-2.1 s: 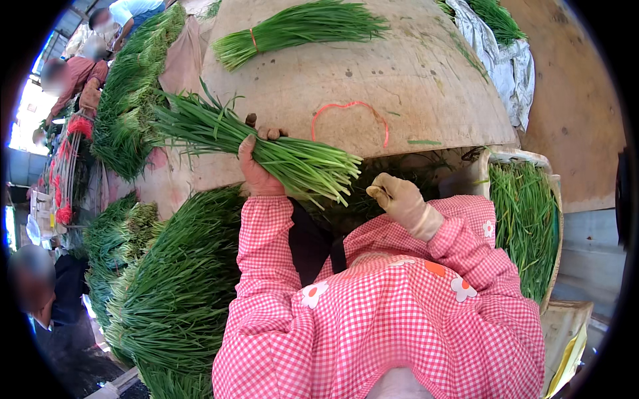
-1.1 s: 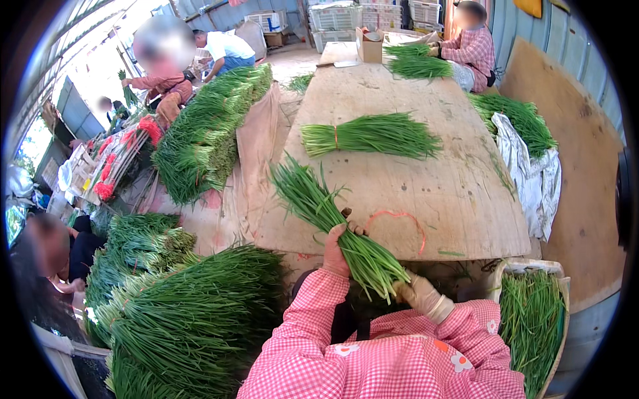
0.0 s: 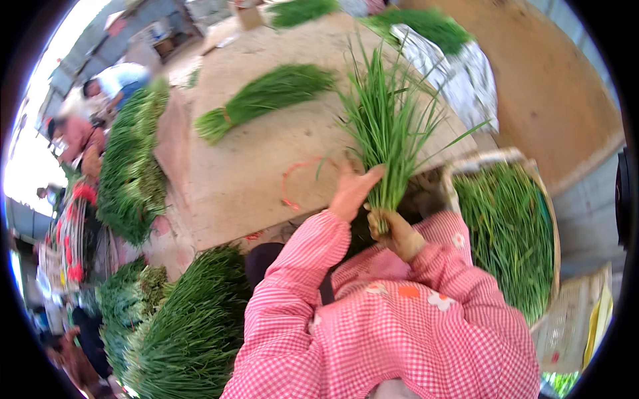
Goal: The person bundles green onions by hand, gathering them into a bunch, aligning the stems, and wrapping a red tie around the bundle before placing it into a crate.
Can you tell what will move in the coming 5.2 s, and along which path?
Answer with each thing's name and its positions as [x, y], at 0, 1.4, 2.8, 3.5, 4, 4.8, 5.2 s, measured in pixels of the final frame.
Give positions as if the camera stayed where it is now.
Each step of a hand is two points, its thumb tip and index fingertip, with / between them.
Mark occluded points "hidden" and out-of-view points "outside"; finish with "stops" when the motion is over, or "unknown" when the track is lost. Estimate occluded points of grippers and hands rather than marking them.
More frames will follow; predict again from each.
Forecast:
loose bunch of green onions: [387, 145] [342, 168] [356, 173] [283, 200] [246, 220] [248, 178] [294, 147]
left hand: [377, 172]/[357, 155] [359, 232]/[363, 216] [379, 240]/[374, 220] [322, 213]/[329, 202] [248, 216]/[254, 210] [265, 175]/[269, 170] [314, 167]/[275, 144]
right hand: [376, 211]/[368, 208] [358, 252]/[352, 253] [350, 236]/[351, 209] [349, 246]/[336, 204] [367, 243]/[359, 231] [301, 245]/[300, 209] [297, 191]/[305, 198]

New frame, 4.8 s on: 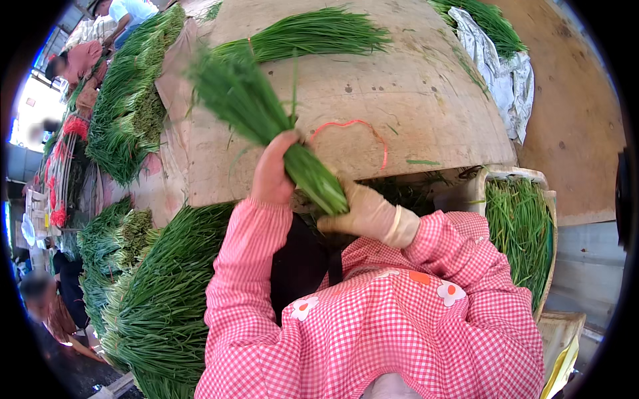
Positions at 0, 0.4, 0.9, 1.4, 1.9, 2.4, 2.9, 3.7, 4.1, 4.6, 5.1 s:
loose bunch of green onions: [272, 130] [329, 102] [324, 109] stops
tied bundle of green onions: [300, 35] [300, 35] [300, 35] [300, 35] [300, 35] [293, 36] [279, 31] [115, 234] [186, 263] [171, 317] [158, 361]
red tie string: [351, 123] [351, 123] [361, 123] [362, 133] [274, 138] stops
left hand: [294, 130]/[298, 124] [347, 130]/[305, 93] [342, 128]/[296, 94] [280, 169]/[274, 157] [292, 166]/[294, 154] [243, 75]/[234, 37] [231, 59]/[234, 24] [84, 240]/[79, 212] [141, 293]/[118, 277] [168, 332]/[157, 328] [142, 368]/[137, 378]
right hand: [324, 224]/[327, 178] [322, 154]/[327, 162] [377, 149]/[384, 141] [401, 147]/[405, 148] [408, 143]/[409, 143] [398, 142]/[398, 140] [401, 147]/[402, 143] [336, 53]/[327, 47] [228, 275]/[213, 259] [209, 333]/[177, 303] [255, 283]/[233, 272]

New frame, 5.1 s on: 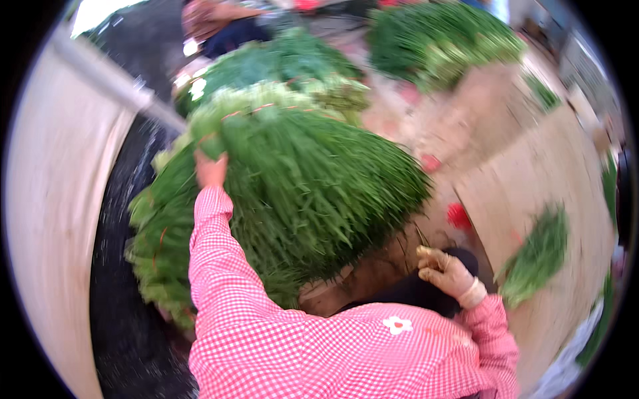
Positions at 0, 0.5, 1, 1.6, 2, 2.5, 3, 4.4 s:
left hand: [218, 155]/[197, 150] [308, 103]/[301, 86] [503, 273]/[526, 270] [493, 387]/[507, 378] outside outside outside outside
right hand: [425, 274]/[422, 249] [505, 359]/[511, 349] outside outside outside outside outside outside

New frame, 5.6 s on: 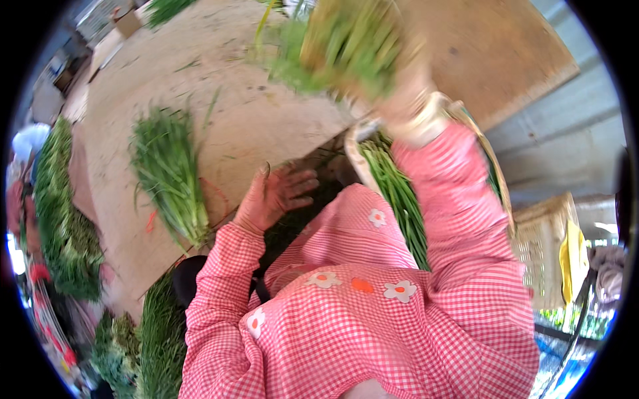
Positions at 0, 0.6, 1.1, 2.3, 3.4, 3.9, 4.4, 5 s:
loose bunch of green onions: [339, 50] [290, 163] [287, 165] [253, 49] [197, 151] [196, 167] [152, 214] [163, 232]
left hand: [263, 163]/[299, 163] [279, 192]/[304, 191] [287, 202]/[311, 199] [275, 90]/[260, 42] [121, 130]/[128, 125] [113, 171]/[122, 156] [92, 215]/[95, 211] [90, 235]/[84, 211]
right hand: [325, 50]/[316, 20] [292, 245]/[277, 244] [338, 248]/[324, 216] [236, 66]/[235, 34] [351, 140]/[345, 122] [300, 207]/[285, 195] [358, 213]/[348, 198] [323, 271]/[315, 259]

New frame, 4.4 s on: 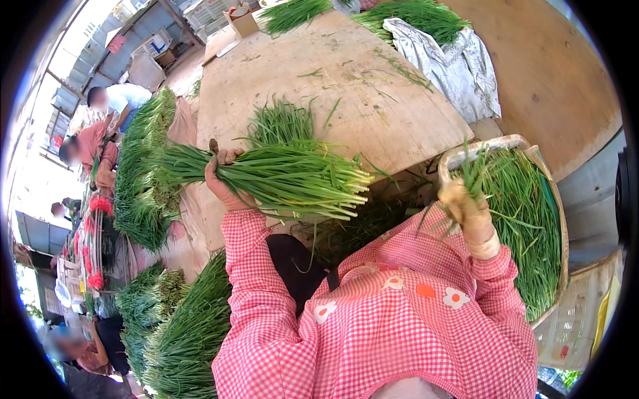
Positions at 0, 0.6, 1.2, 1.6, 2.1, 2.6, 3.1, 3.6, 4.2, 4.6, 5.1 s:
loose bunch of green onions: [272, 175] [274, 192] [286, 221] [293, 215] [293, 217] [280, 221] [297, 213] [304, 216] [294, 222] [303, 225] [306, 225]
left hand: [215, 157]/[218, 155] [205, 173]/[206, 152] [227, 181]/[235, 156] [227, 179]/[234, 160] [240, 185]/[248, 172] [226, 199]/[232, 202] [253, 202]/[264, 198] [258, 209]/[268, 205] [248, 219]/[258, 214] [259, 217]/[270, 214] [261, 219]/[271, 216]
right hand: [442, 206]/[437, 193] [399, 262]/[395, 251] [369, 253]/[360, 232] [427, 231]/[425, 232] [355, 229]/[347, 220] [416, 230]/[417, 225] [392, 197]/[387, 194] [403, 205]/[396, 200] [432, 181]/[426, 196] [370, 227]/[364, 221] [384, 225]/[379, 219]

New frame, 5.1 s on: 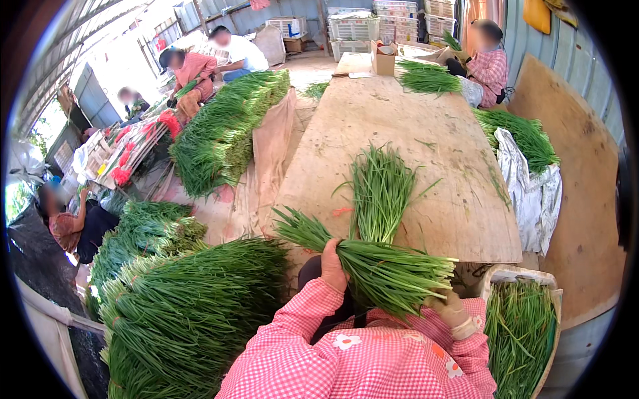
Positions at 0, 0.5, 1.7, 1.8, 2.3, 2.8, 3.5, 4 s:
loose bunch of green onions: [371, 263] [358, 251] [355, 257] [350, 258] [350, 259] [338, 248] [351, 254] [349, 255]
left hand: [338, 237]/[348, 240] [312, 231]/[327, 228] [319, 234]/[328, 236] [314, 234]/[323, 235] [322, 228]/[330, 230] [282, 200]/[288, 198] [304, 199]/[310, 196] [300, 209]/[307, 207]
right hand: [430, 297]/[428, 291] [488, 271]/[476, 286] [460, 270]/[452, 268] [475, 267]/[470, 266] [424, 292]/[415, 288] [475, 300]/[466, 304] [457, 257]/[446, 262] [411, 287]/[407, 277]

